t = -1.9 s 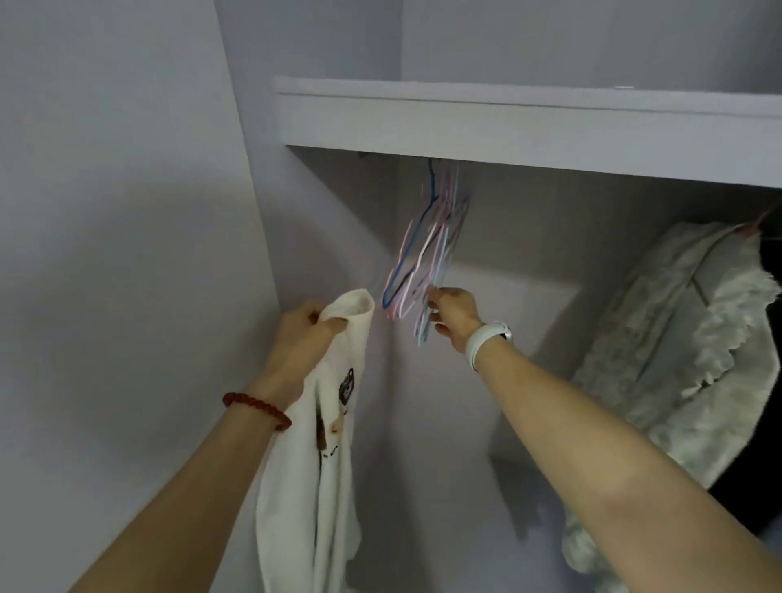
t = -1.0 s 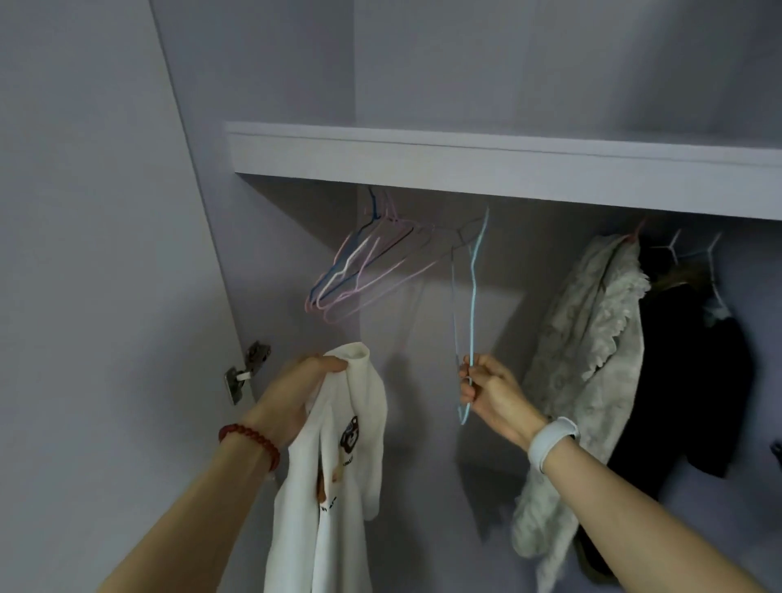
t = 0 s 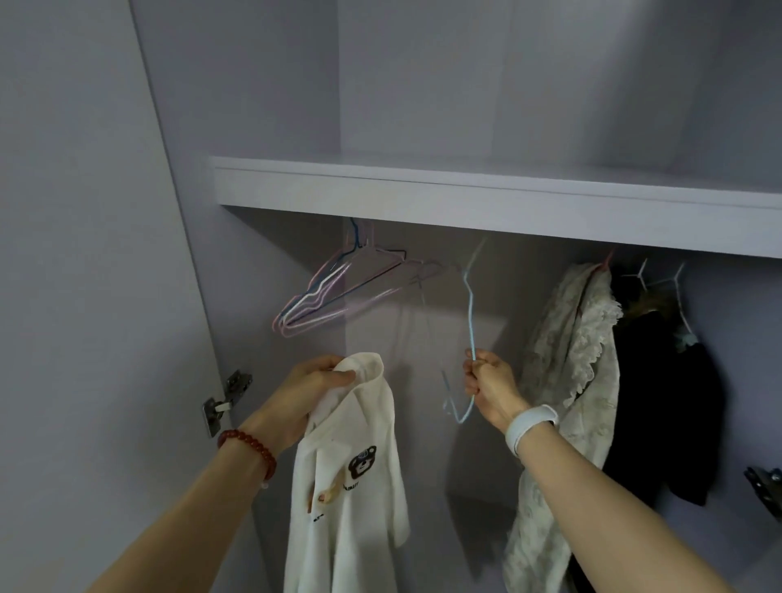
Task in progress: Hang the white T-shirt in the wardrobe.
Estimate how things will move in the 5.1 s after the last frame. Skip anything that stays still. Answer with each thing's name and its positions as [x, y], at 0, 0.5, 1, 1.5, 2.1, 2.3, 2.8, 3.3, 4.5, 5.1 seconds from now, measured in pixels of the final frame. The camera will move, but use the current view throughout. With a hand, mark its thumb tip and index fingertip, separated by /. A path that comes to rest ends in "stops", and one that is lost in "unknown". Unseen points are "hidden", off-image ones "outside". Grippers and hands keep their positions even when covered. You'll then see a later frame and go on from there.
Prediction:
white T-shirt with bear print: [348, 483] [320, 497] [356, 560] [408, 567] [401, 536] [381, 542] [324, 557] [346, 585] [337, 533] [331, 495]
light blue hanger: [455, 328] [492, 362] [492, 512] [459, 469] [502, 490] [497, 479] [456, 378] [426, 356] [381, 420] [393, 387]
left hand: [353, 376]/[359, 375] [331, 384]/[338, 378] [372, 435]/[375, 431] [417, 454]/[413, 449] [344, 455]/[358, 447] [362, 414]/[372, 417] [341, 425]/[340, 437] [331, 418]/[324, 434] [308, 375]/[321, 372] [240, 380]/[257, 378]
right hand: [476, 377]/[466, 357] [468, 413]/[475, 395] [497, 450]/[489, 480] [430, 444]/[431, 442] [488, 459]/[486, 465] [522, 446]/[512, 443] [522, 407]/[517, 403] [493, 382]/[487, 379] [442, 437]/[439, 436] [458, 368]/[450, 372]

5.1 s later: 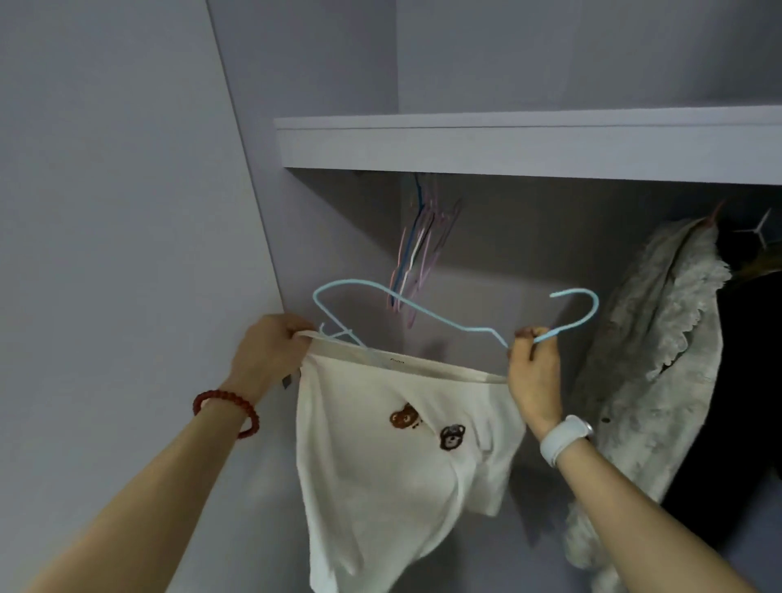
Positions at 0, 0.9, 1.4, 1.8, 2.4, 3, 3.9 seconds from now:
white T-shirt with bear print: [391, 446] [426, 457] [413, 457] [404, 461] [383, 405] [380, 404] [420, 452]
light blue hanger: [452, 348] [467, 366] [441, 365] [439, 361] [466, 270] [444, 310] [429, 349]
left hand: [305, 336]/[320, 334] [330, 341]/[337, 333] [305, 331]/[304, 324] [337, 292]/[341, 287] [312, 242]/[307, 233] [303, 243]/[304, 229] [345, 313]/[353, 296]
right hand: [522, 331]/[514, 335] [537, 338]/[531, 337] [498, 340]/[494, 334] [517, 356]/[507, 348] [546, 281]/[535, 286] [517, 307]/[509, 310] [430, 311]/[435, 318]

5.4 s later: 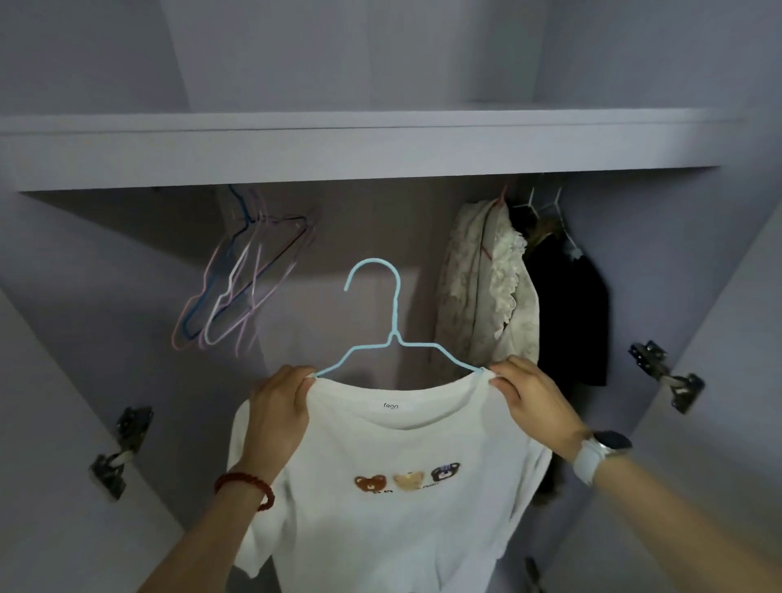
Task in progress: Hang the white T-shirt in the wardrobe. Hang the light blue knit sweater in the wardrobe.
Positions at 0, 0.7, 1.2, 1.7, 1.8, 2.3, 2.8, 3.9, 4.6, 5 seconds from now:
white T-shirt with bear print: [401, 489] [431, 431] [484, 365] [483, 342] [478, 348] [467, 345] [467, 345] hidden hidden hidden
light blue hanger: [395, 355] [449, 300] [489, 241] [480, 226] [481, 229] [480, 222] hidden hidden hidden hidden
left hand: [306, 375]/[311, 383] [346, 297]/[339, 255] [415, 236]/[432, 164] [417, 227]/[437, 157] [420, 229]/[437, 156] [546, 472]/[547, 448] unknown
right hand: [494, 379]/[488, 375] [530, 346]/[532, 351] [519, 282]/[524, 289] [494, 263]/[494, 280] [490, 267]/[494, 288] [618, 556]/[606, 566] unknown

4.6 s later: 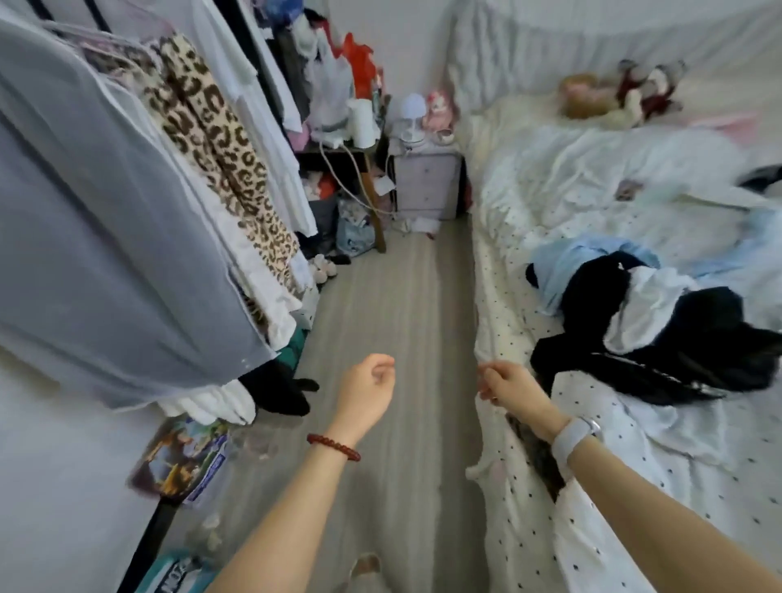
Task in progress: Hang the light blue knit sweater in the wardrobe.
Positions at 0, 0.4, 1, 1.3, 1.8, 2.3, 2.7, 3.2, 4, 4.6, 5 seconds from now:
light blue knit sweater: [580, 260] [580, 260] [584, 256] [650, 196] outside outside hidden hidden hidden hidden hidden
left hand: [387, 370]/[393, 362] [511, 267]/[516, 268] [579, 232]/[577, 237] [654, 161]/[651, 167] outside unknown
right hand: [488, 373]/[476, 375] [591, 285]/[589, 280] [626, 240]/[627, 248] [737, 165]/[730, 164] outside unknown

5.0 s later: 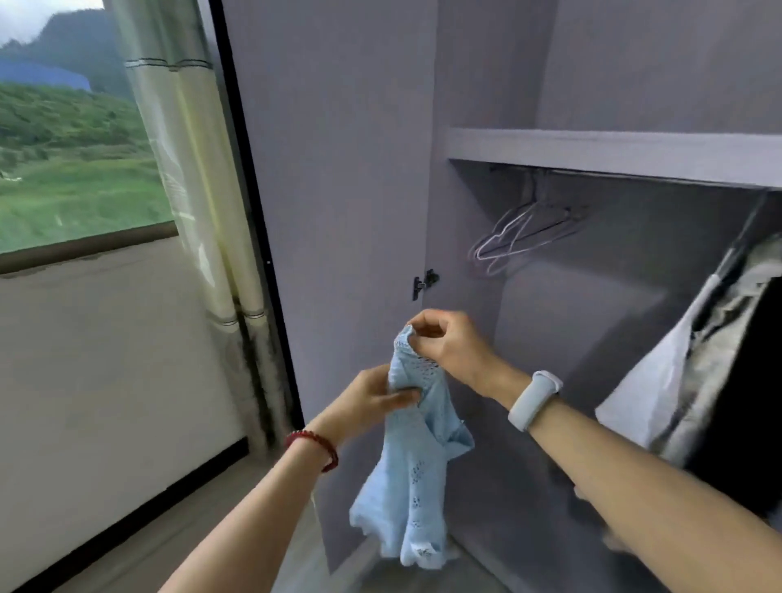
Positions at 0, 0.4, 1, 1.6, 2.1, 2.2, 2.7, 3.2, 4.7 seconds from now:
light blue knit sweater: [413, 459] [434, 365] [445, 299] [452, 321] [434, 374] [433, 378] [444, 376] [464, 338] [471, 368]
pink hanger: hidden [521, 223] [528, 229] [549, 250] [551, 376] [556, 346] [544, 278] [504, 282] [533, 316]
left hand: [419, 397]/[421, 382] [443, 286]/[443, 285] [442, 249]/[449, 250] [453, 257]/[456, 253] [457, 306]/[455, 308] [455, 309]/[451, 311] [452, 292]/[446, 303] [468, 237]/[457, 256] [416, 319]/[421, 306]
right hand: [402, 338]/[401, 338] [531, 305]/[518, 293] [507, 244]/[506, 243] [544, 273]/[535, 267] [568, 354]/[564, 373] [576, 359]/[565, 380] [566, 315]/[568, 327] [534, 307]/[537, 312] [543, 306]/[553, 318]

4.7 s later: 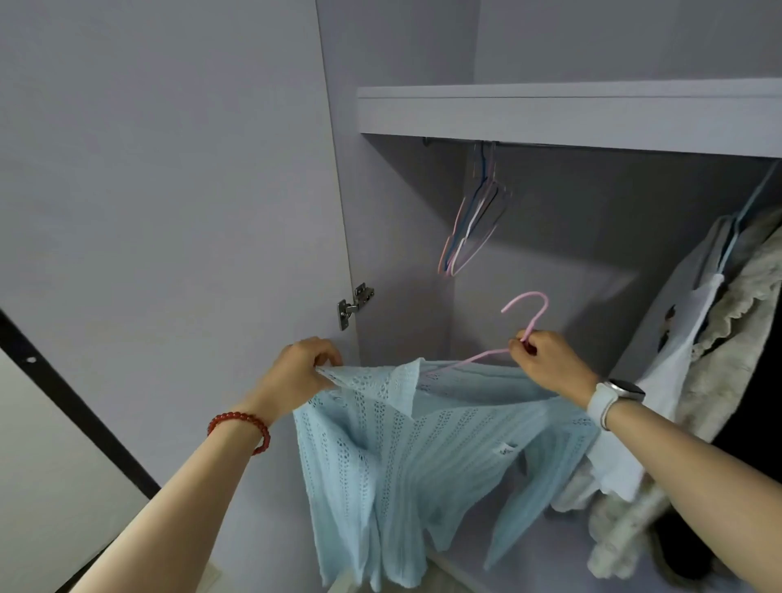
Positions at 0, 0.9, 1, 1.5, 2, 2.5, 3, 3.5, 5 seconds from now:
light blue knit sweater: [422, 452] [460, 450] [453, 452] [448, 461] [469, 466] [431, 474] [444, 472] [534, 414] [612, 402]
pink hanger: [501, 367] [531, 366] [531, 364] [515, 359] [500, 364] [442, 353] [474, 348] [571, 274] [694, 242]
left hand: [337, 382]/[341, 367] [328, 357]/[346, 348] [326, 348]/[340, 347] [341, 343]/[339, 327] [370, 349]/[374, 351] [358, 352]/[368, 360] [406, 330]/[413, 338] [507, 260]/[511, 222] [599, 394]/[605, 351]
right hand: [510, 339]/[526, 361] [543, 331]/[561, 353] [540, 330]/[554, 353] [518, 322]/[535, 347] [500, 323]/[524, 348] [582, 363]/[552, 333] [576, 406]/[592, 416] [624, 343]/[631, 360] [735, 476]/[736, 438]

